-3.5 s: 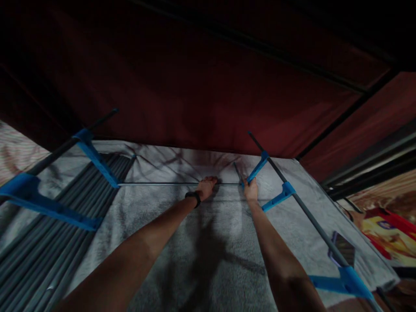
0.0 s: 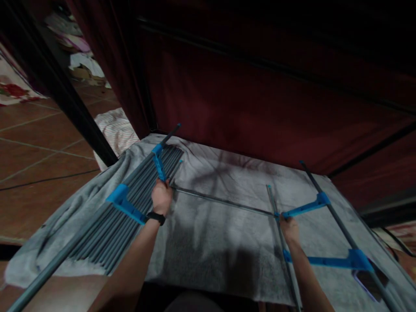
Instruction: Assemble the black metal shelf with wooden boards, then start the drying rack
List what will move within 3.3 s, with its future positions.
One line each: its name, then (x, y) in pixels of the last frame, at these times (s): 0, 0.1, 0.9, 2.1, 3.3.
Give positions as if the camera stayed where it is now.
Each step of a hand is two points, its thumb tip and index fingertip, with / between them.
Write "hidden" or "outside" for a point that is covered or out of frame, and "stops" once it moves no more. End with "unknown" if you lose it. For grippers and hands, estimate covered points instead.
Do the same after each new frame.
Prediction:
gray rack side frame with blue brackets: (130, 209) (124, 215) (113, 237) hidden (119, 235)
gray metal rod: (222, 201) (221, 204) (223, 215) (215, 211) (222, 215)
left hand: (167, 182)/(166, 182) (165, 186)/(163, 187) (161, 202)/(160, 201) unknown

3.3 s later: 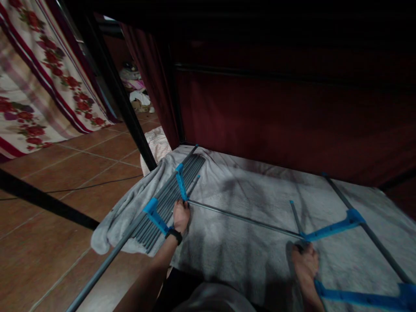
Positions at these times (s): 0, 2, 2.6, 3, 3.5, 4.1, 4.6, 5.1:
gray metal rod: hidden hidden hidden hidden (238, 153) (232, 198) (239, 219) (241, 235)
right hand: (296, 246)/(307, 242) (272, 254)/(273, 242) (272, 254)/(271, 241) (272, 252)/(270, 240) (275, 253)/(271, 239) (282, 246)/(279, 239) (290, 246)/(283, 239) (283, 250)/(281, 248)

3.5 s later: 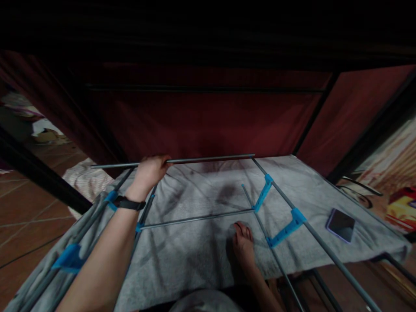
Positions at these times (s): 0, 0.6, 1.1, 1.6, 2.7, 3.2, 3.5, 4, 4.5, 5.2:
gray metal rod: (176, 161) (181, 205) (195, 222) (207, 236) (204, 234) (204, 232) (204, 233) (204, 234) (211, 235) (211, 234)
left hand: (169, 162)/(170, 160) (172, 205)/(177, 205) (180, 227)/(191, 226) (182, 248)/(192, 240) (173, 241)/(180, 238) (164, 241)/(171, 236) (149, 241)/(151, 229) (149, 239)/(140, 240) (167, 241)/(166, 239) (179, 239)/(175, 240)
right hand: (237, 236)/(232, 226) (238, 226)/(238, 222) (243, 223)/(239, 220) (242, 229)/(241, 229) (242, 225)/(243, 224) (246, 224)/(244, 226) (249, 224)/(246, 225) (248, 225)/(245, 225) stops

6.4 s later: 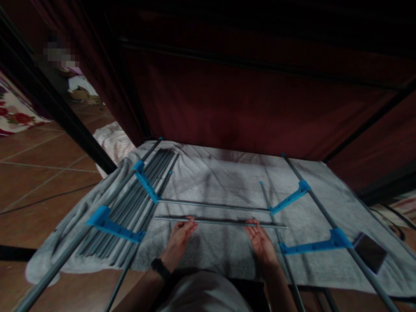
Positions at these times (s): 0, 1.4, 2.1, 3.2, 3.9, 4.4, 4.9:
gray metal rod: (220, 222) (217, 222) (213, 218) (187, 189) (184, 173) (185, 119) (246, 167)
left hand: (194, 220)/(189, 222) (201, 224)/(197, 221) (212, 220)/(208, 217) (194, 190)/(191, 185) (228, 209)/(223, 195) (215, 199)/(215, 187) (205, 200)/(209, 194)
right hand: (258, 224)/(255, 222) (258, 224)/(255, 221) (260, 223)/(256, 222) (256, 226)/(255, 220) (247, 231)/(246, 228) (249, 230)/(248, 225) (250, 228)/(249, 224)

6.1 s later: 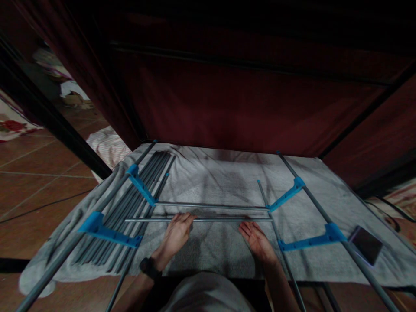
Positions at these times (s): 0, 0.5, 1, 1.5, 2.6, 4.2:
gray metal rod: (200, 220) (196, 222) (197, 220) (202, 215) (208, 217) (210, 221)
left hand: (185, 225)/(198, 219) (182, 227)/(195, 220) (179, 221)/(186, 217) (164, 214)/(168, 210) (151, 215)/(150, 209) (160, 213)/(157, 218)
right hand: (251, 226)/(251, 223) (255, 223)/(253, 219) (257, 222)/(254, 220) (260, 221)/(258, 219) (266, 221)/(261, 221) (263, 221)/(262, 222)

